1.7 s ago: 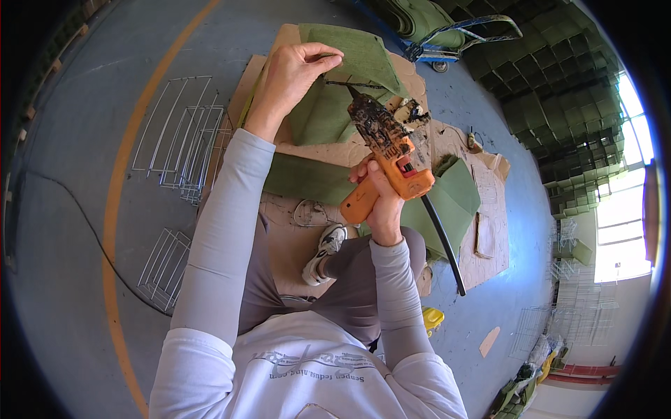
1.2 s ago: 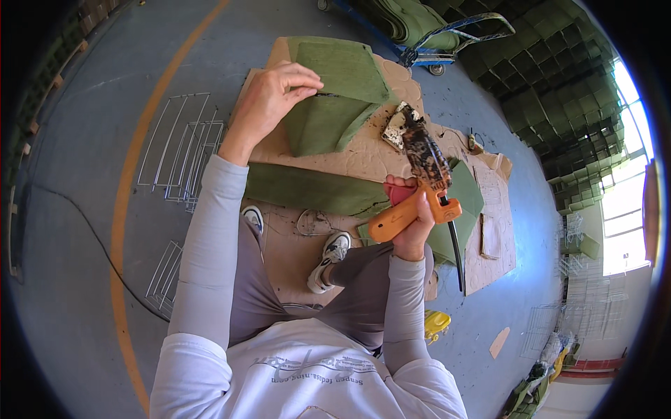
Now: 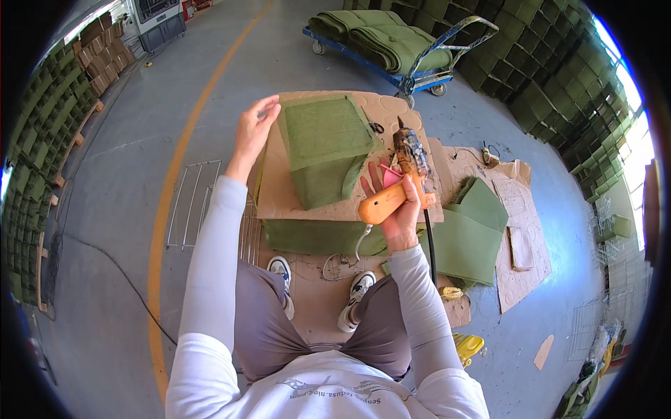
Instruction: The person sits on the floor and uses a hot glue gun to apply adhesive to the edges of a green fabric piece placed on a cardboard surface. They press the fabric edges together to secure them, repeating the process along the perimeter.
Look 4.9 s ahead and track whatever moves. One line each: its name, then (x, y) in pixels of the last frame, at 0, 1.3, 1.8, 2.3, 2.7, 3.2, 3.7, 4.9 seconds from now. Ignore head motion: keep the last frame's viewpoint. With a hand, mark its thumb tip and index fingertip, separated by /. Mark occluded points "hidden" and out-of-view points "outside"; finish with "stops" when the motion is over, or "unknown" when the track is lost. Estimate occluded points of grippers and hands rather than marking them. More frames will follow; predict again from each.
orange hot glue gun: (411, 173) (410, 186) (394, 199) (403, 179) (403, 169) (405, 171) (404, 172) (400, 176)
left hand: (280, 106)/(280, 99) (320, 196)/(335, 182) (322, 199)/(334, 187) stops
right hand: (407, 176)/(396, 168) (421, 195)/(400, 198) (410, 204)/(387, 212) (418, 182)/(400, 186) (416, 171)/(398, 175) (415, 171)/(399, 176) (413, 175)/(399, 178) (409, 181)/(392, 180)

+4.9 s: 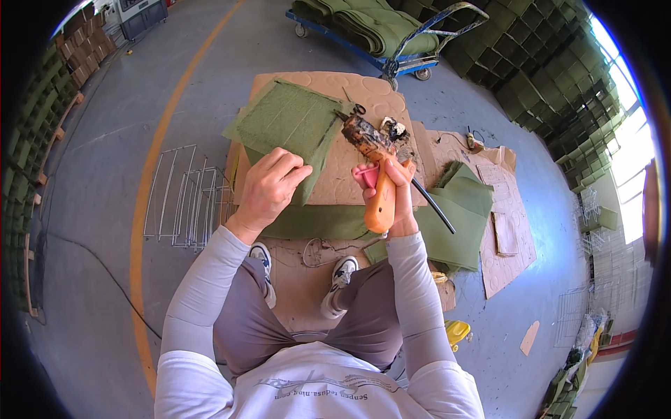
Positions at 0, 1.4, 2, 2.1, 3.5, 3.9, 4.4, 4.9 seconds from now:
orange hot glue gun: (381, 156) (372, 177) (393, 179) (393, 179) (390, 178) (388, 174) (401, 177) (413, 173)
green fabric box: (289, 131) (290, 129) (294, 132) (294, 132) (293, 133) (295, 132) (296, 132) (312, 128)
left hand: (298, 177)/(307, 168) (287, 155)/(292, 149) (307, 165)/(317, 158) (307, 165)/(318, 159) (310, 166)/(316, 161) (310, 163)/(317, 159) (311, 162)/(318, 155) (317, 145)/(323, 135)
right hand: (390, 161)/(372, 160) (380, 187)/(363, 191) (402, 191)/(385, 195) (402, 190)/(386, 193) (397, 187)/(382, 193) (394, 183)/(380, 188) (410, 189)/(392, 191) (416, 183)/(400, 179)

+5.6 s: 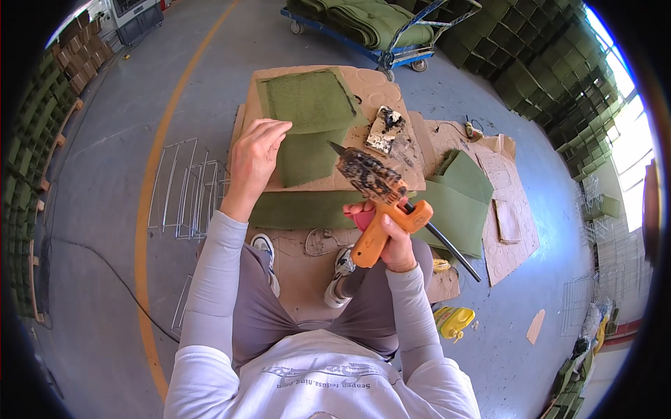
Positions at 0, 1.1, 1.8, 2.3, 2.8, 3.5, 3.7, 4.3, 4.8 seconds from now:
orange hot glue gun: (384, 199) (340, 186) (336, 184) (337, 185) (345, 186) (356, 185) (359, 186) (365, 185) (367, 185)
left hand: (282, 135)/(287, 122) (279, 123)/(287, 110) stops
right hand: (384, 218)/(368, 204) (329, 199)/(323, 195) (322, 197)/(318, 192) (323, 197)/(320, 193) (330, 196)/(327, 192) (339, 195)/(337, 192) (342, 193)/(339, 191) (347, 192)/(345, 189) (350, 191)/(347, 189)

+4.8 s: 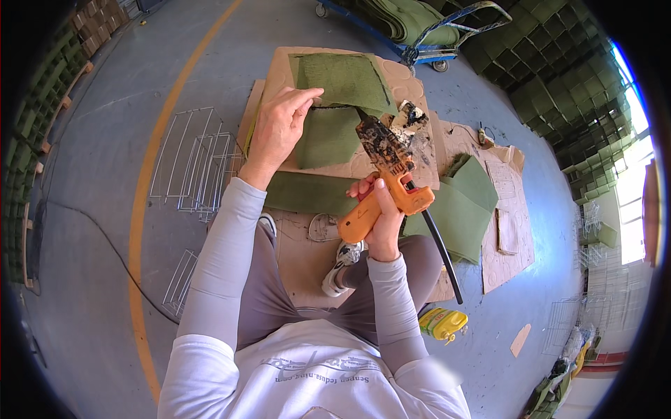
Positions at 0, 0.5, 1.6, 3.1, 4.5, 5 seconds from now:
orange hot glue gun: (393, 177) (390, 176) (426, 169) (423, 170) (416, 171) (415, 172)
left hand: (310, 101)/(320, 89) (314, 100)/(321, 89) (319, 94)/(322, 83) stops
right hand: (376, 180)/(372, 178) (373, 179)/(371, 178) (412, 171)/(401, 173) (414, 174)/(402, 176) (403, 176)/(393, 179) (403, 176)/(391, 179)

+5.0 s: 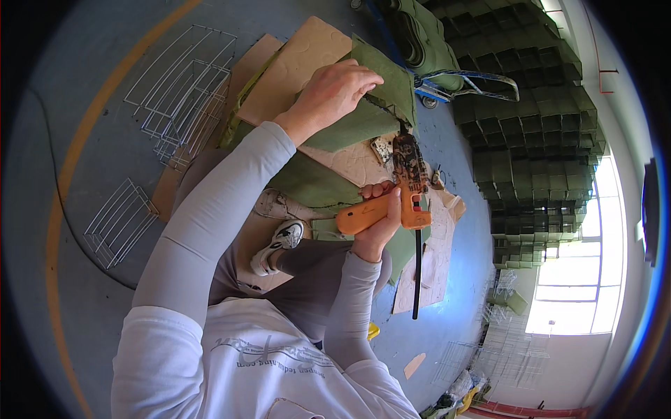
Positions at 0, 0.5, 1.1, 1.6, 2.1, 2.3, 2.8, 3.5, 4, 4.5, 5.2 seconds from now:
orange hot glue gun: (409, 190) (402, 188) (394, 186) (387, 182) (384, 177) (383, 177) (381, 177) (422, 207) (405, 187) (386, 174) (388, 176)
green fabric box: (366, 96) (364, 96) (365, 97) (366, 97) (369, 98) (370, 97) (368, 98) (371, 101) (382, 101) (386, 101) (361, 91)
left hand: (364, 87)/(377, 82) (359, 86)/(373, 81) (365, 85)/(374, 81) (370, 84)/(375, 80) (369, 84)/(376, 79) (365, 85)/(375, 80) (367, 82)/(374, 76) (363, 86)/(371, 80) (349, 97)/(359, 91) (339, 103)/(355, 100) (328, 95)/(327, 57)

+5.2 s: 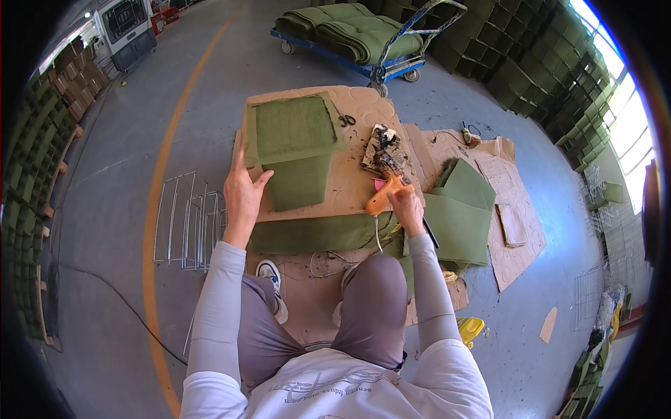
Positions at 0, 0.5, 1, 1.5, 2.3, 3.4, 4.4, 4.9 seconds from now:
left hand: (272, 171)/(247, 147) (288, 167)/(298, 175) (315, 156)/(324, 167) (316, 158)/(324, 167) (316, 157)/(323, 171) (315, 156)/(321, 165) (305, 158)/(315, 166) (304, 159)/(311, 166)
right hand: (388, 192)/(400, 194) (344, 144)/(333, 161) (333, 153)/(328, 163) (329, 156)/(328, 167) (325, 155)/(325, 165) (336, 146)/(329, 162) (334, 134)/(326, 145) (336, 124)/(324, 137)

